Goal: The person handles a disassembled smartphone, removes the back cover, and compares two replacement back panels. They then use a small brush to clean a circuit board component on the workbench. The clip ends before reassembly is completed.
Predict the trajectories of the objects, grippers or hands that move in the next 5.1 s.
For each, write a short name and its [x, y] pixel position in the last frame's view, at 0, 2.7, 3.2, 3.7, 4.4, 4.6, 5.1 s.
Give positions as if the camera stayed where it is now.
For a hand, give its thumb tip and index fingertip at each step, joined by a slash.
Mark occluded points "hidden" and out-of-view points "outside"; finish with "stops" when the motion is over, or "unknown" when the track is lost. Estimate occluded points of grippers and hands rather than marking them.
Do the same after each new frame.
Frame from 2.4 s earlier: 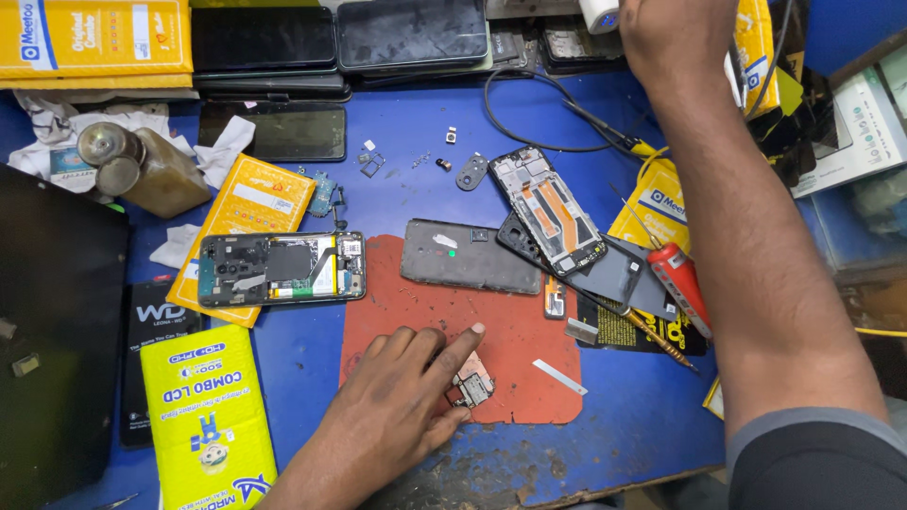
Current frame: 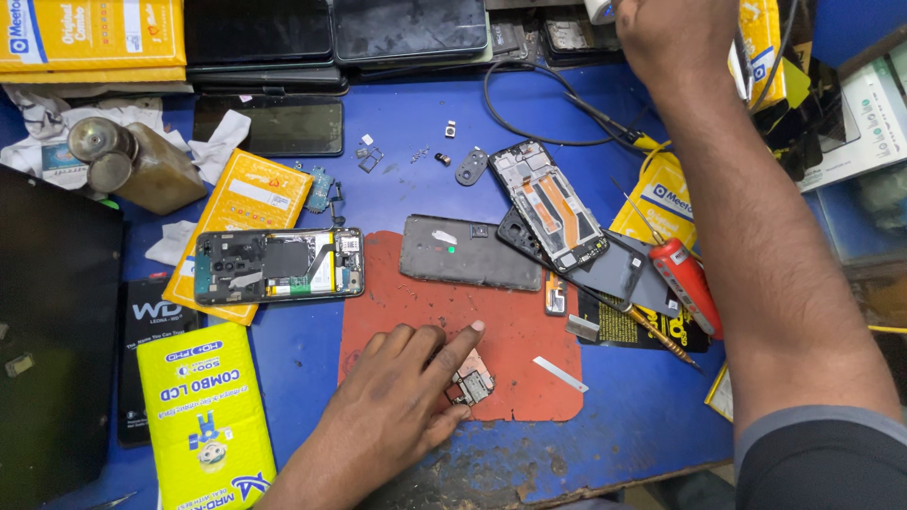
purple toothbrush: hidden hidden hidden [612, 9] [605, 167] [591, 323] [540, 347]

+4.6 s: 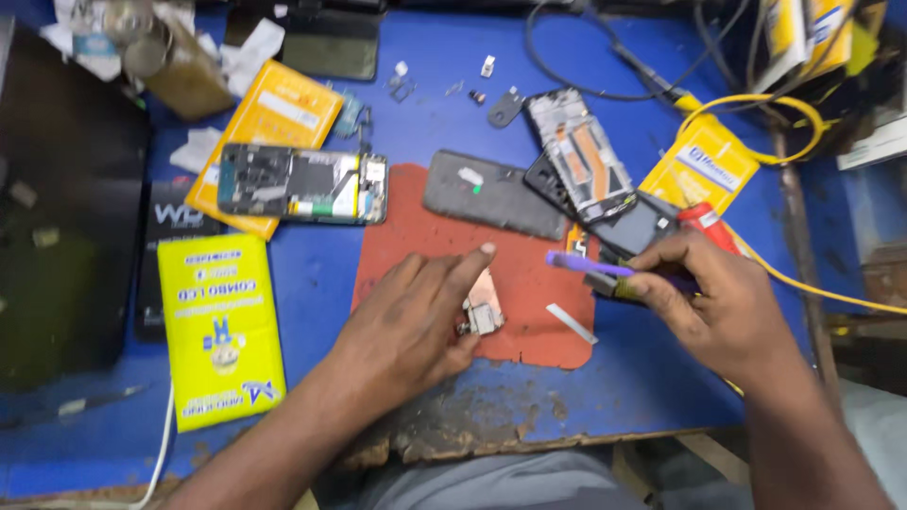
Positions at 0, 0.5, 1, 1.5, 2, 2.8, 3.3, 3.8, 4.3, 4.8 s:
purple toothbrush: [612, 271] [559, 287] [608, 260] [639, 291] [599, 310] stops
small phone circuit board with copper shield: [482, 305] [484, 311] [500, 317] [501, 312] [477, 335] [477, 315] [481, 315] [487, 310] stops
small white cleaning wad: hidden hidden hidden hidden hidden [422, 48] [532, 343] [497, 326] [500, 333] [494, 310]
left hand: [467, 342]/[481, 246] [487, 348]/[504, 249] [477, 343]/[514, 267] [479, 345]/[510, 275] [468, 334]/[479, 302] [451, 314]/[458, 271] [460, 337]/[470, 276] [453, 332]/[479, 278] [463, 341]/[482, 275] [461, 342]/[483, 278]
right hand: [636, 276]/[646, 257] [603, 300]/[592, 273] [656, 260]/[653, 236] [674, 313]/[674, 295] [562, 244]/[570, 223] [405, 23]/[426, 33] [547, 358]/[543, 341] [507, 362]/[495, 333] [510, 363]/[500, 331] [507, 358]/[497, 325]

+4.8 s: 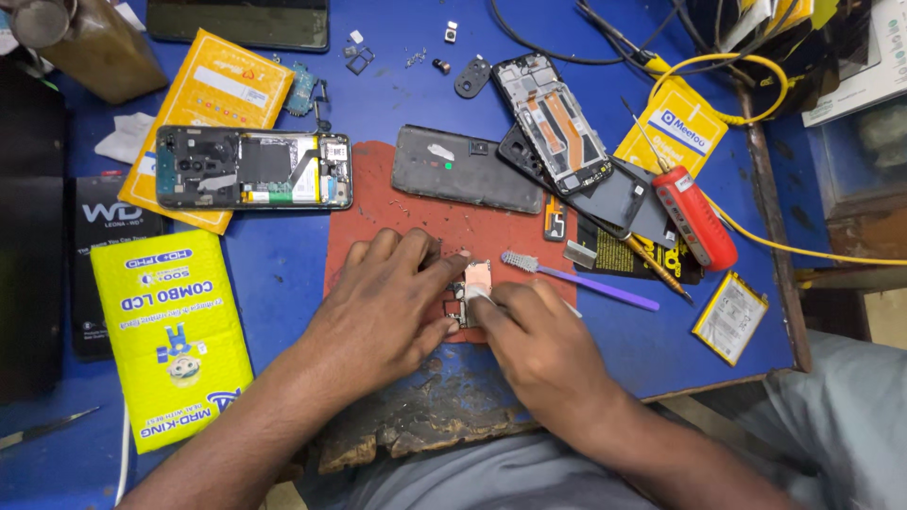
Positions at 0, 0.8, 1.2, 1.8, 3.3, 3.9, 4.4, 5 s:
small white cleaning wad: [476, 293] [485, 312] [472, 275] [476, 269] [482, 265] [474, 268] [492, 298] [487, 300]
right hand: [494, 342]/[481, 308] [497, 344]/[478, 308] [492, 329]/[469, 295] [495, 320]/[473, 286] [497, 318]/[480, 287] [486, 318]/[470, 289] [502, 330]/[482, 298] [499, 338]/[480, 307]

